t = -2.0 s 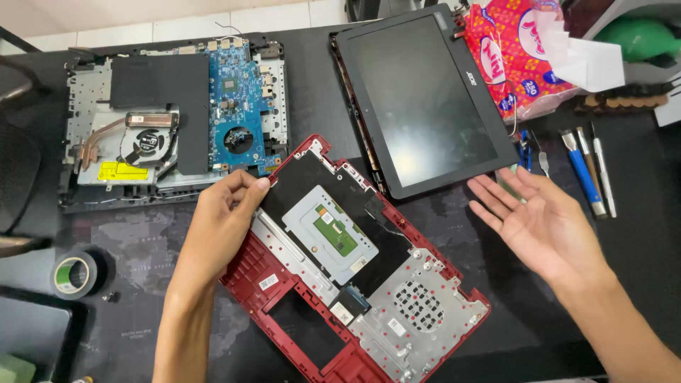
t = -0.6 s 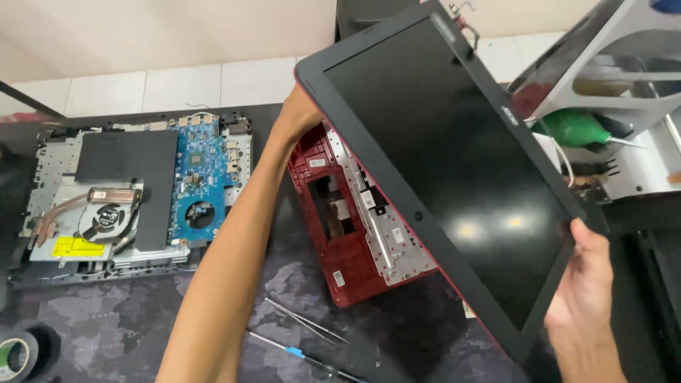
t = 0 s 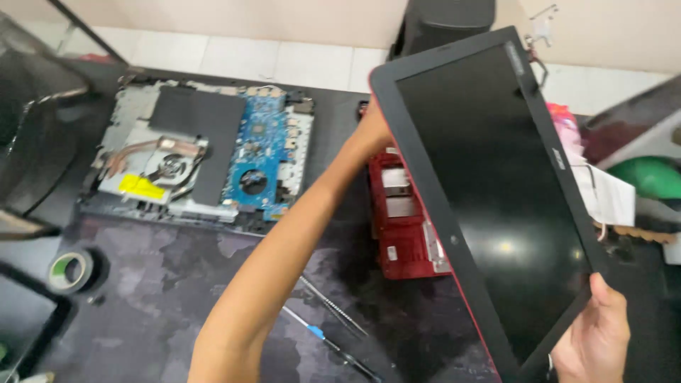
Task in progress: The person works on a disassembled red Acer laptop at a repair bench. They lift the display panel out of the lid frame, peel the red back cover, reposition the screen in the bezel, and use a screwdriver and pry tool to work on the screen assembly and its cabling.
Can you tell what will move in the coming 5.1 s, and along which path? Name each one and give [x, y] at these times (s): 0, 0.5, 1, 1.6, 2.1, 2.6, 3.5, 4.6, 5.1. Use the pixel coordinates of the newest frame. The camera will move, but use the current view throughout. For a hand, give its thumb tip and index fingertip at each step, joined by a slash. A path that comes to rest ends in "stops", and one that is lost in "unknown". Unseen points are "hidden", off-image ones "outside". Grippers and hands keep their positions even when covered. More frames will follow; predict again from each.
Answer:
Acer laptop display assembly with red lid: [490, 202] [356, 324] outside outside outside outside outside outside outside
red laptop palmrest frame: [410, 213] [435, 196] stops
desk fan with metal tube stand: [34, 128] [34, 128] [34, 128] [9, 169] outside outside stops
left hand: [417, 125]/[414, 101] [199, 296]/[225, 305] outside outside outside outside outside outside outside
right hand: [600, 279]/[570, 259] [489, 262]/[476, 247] [177, 256]/[222, 257] outside outside outside outside [320, 370]/[314, 344] [503, 375]/[506, 359]

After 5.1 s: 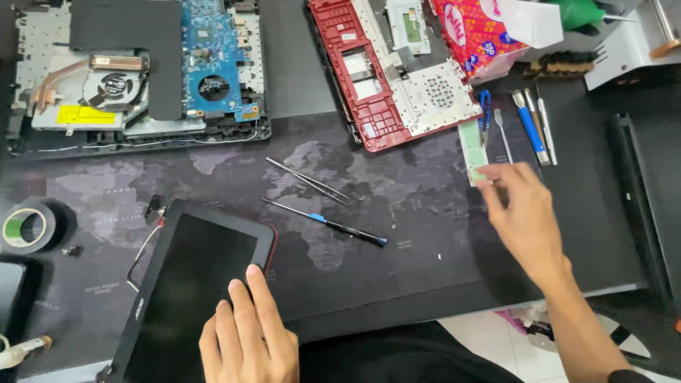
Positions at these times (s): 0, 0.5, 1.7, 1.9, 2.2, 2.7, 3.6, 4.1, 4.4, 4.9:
Acer laptop display assembly with red lid: [191, 298] [184, 298] outside outside outside outside outside outside outside outside
metal pry tool: [504, 140] [522, 164] [231, 102] [270, 189] [276, 182] [302, 217] [280, 300] [280, 294] [253, 318] [231, 369]
left hand: [252, 315]/[248, 270] [226, 299]/[242, 251] [169, 279]/[123, 302] [159, 294]/[136, 305] [164, 297]/[138, 303] [140, 313]/[139, 308] [137, 355]/[102, 366] [110, 371]/[103, 371] [131, 357]/[109, 367] outside/[76, 377]
right hand: [474, 188]/[474, 177] [516, 175]/[527, 153] [237, 161]/[225, 144] [230, 232]/[231, 214] [242, 226]/[240, 218] [261, 234]/[257, 229] [252, 289]/[245, 285] [251, 282]/[234, 284] [237, 292]/[248, 309] [224, 340]/[206, 354]

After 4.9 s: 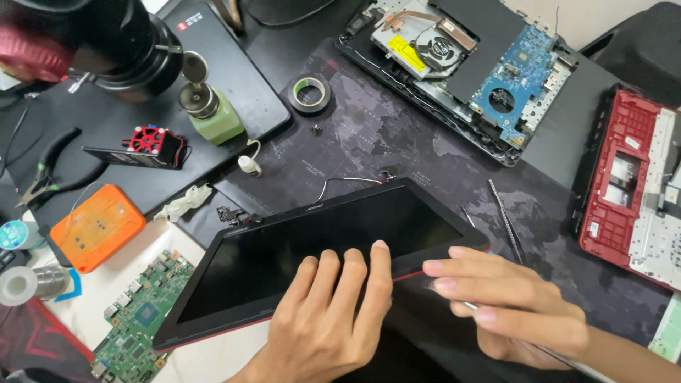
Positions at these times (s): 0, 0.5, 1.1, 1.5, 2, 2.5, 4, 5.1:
Acer laptop display assembly with red lid: [317, 253] [309, 259] [307, 261] [301, 269] [301, 271] [291, 286] [298, 296] [451, 223]
metal pry tool: [527, 343] [498, 326] [460, 336] [435, 366] [382, 355] outside outside outside
left hand: [382, 275]/[375, 242] [354, 287]/[301, 282] [322, 296]/[296, 278] [310, 315]/[259, 293] [301, 325]/[262, 294] [229, 352]/[193, 322] outside/[175, 317] [340, 269]/[382, 232]
right hand: [468, 304]/[493, 310] [425, 292]/[433, 292] [421, 309]/[437, 314] [380, 318]/[397, 326] [358, 315]/[362, 344] [308, 382]/[301, 382] outside outside/[450, 381]

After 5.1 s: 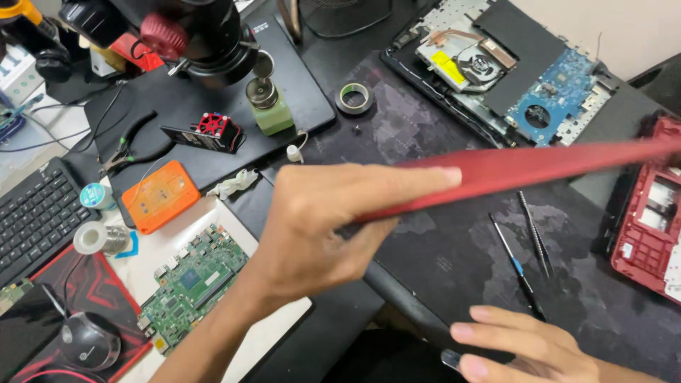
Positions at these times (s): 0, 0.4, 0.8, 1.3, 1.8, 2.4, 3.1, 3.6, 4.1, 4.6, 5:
Acer laptop display assembly with red lid: [500, 170] [468, 216] [458, 225] [456, 227] [455, 227] [450, 230] [453, 229] [453, 226] [450, 223] [431, 211] [449, 227]
metal pry tool: [455, 362] [551, 348] [490, 335] [473, 340] [447, 334] [493, 343] [563, 354] [614, 351] [671, 369] outside [579, 373]
left hand: [396, 212]/[440, 174] [408, 263]/[429, 238] [402, 276]/[419, 249] [396, 289]/[418, 260] [395, 286]/[417, 262] [391, 296]/[410, 261] [390, 277]/[409, 258] [379, 278]/[406, 253] [380, 266]/[405, 244] [449, 284]/[465, 249] [397, 268]/[390, 259]
right hand: [477, 365]/[480, 351] [532, 350]/[566, 357] [483, 334]/[506, 326] [469, 345]/[484, 338] [450, 341]/[459, 344] [489, 353]/[503, 345] [544, 357]/[541, 338] [585, 355]/[582, 332] [609, 345]/[572, 314] [582, 316]/[619, 311] [575, 370]/[598, 364]

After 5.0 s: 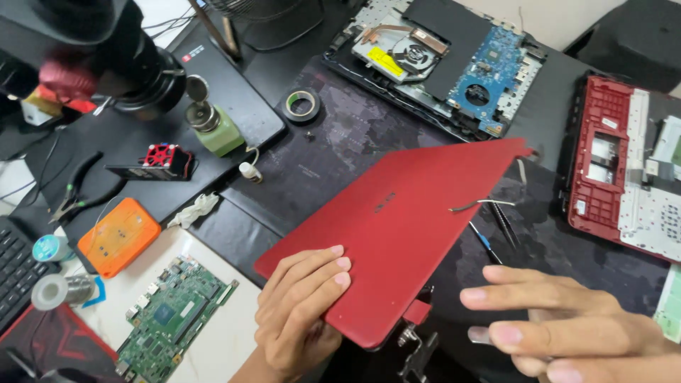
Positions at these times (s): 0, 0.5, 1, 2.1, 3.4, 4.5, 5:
Acer laptop display assembly with red lid: [394, 229] [373, 216] [372, 217] [368, 222] [350, 220] [352, 219] [327, 179]
metal pry tool: [532, 351] [486, 298] [457, 291] [440, 290] [425, 294] [615, 168] [536, 129]
left hand: [351, 278]/[338, 272] [316, 294]/[258, 293] [313, 309]/[271, 303] [271, 291]/[266, 261] [274, 267]/[218, 274] [260, 264]/[215, 259] [231, 221]/[185, 203]
right hand: [531, 348]/[545, 341] [407, 280]/[399, 274] [365, 286]/[353, 289] [420, 280]/[415, 258] [396, 268]/[396, 251] [558, 168]/[584, 156] [484, 145]/[491, 145]

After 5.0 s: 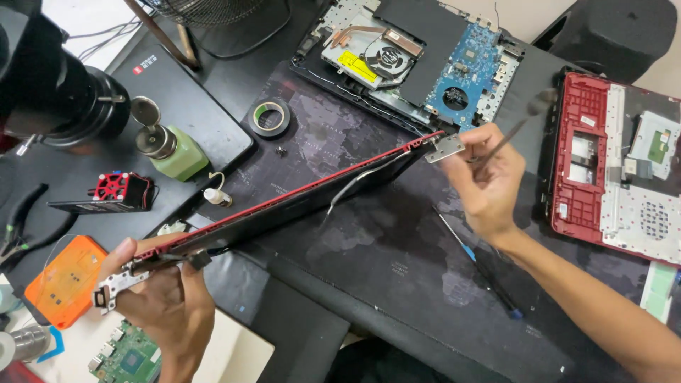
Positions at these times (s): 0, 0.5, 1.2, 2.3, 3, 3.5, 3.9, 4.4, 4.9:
Acer laptop display assembly with red lid: [293, 207] [299, 217] [332, 277] [338, 267] [330, 269] [324, 270] [321, 271] [316, 272] [317, 278]
metal pry tool: [505, 138] [457, 171] [394, 195] [510, 218] [494, 235] [488, 248] [454, 218] [425, 197] [412, 193]
left hand: [191, 260]/[130, 254] [207, 261]/[119, 236] [265, 287]/[221, 263] [446, 276]/[428, 250] [425, 289]/[414, 269] [417, 290]/[410, 268] [414, 293]/[409, 270] [412, 293]/[407, 271] [407, 307]/[411, 277]
right hand: [454, 156]/[462, 155] [418, 176]/[435, 163] [397, 209]/[409, 197] [520, 209]/[499, 199] [479, 241]/[488, 225] [454, 250]/[448, 235] [420, 219]/[414, 204] [393, 184]/[389, 174] [387, 209]/[392, 184]

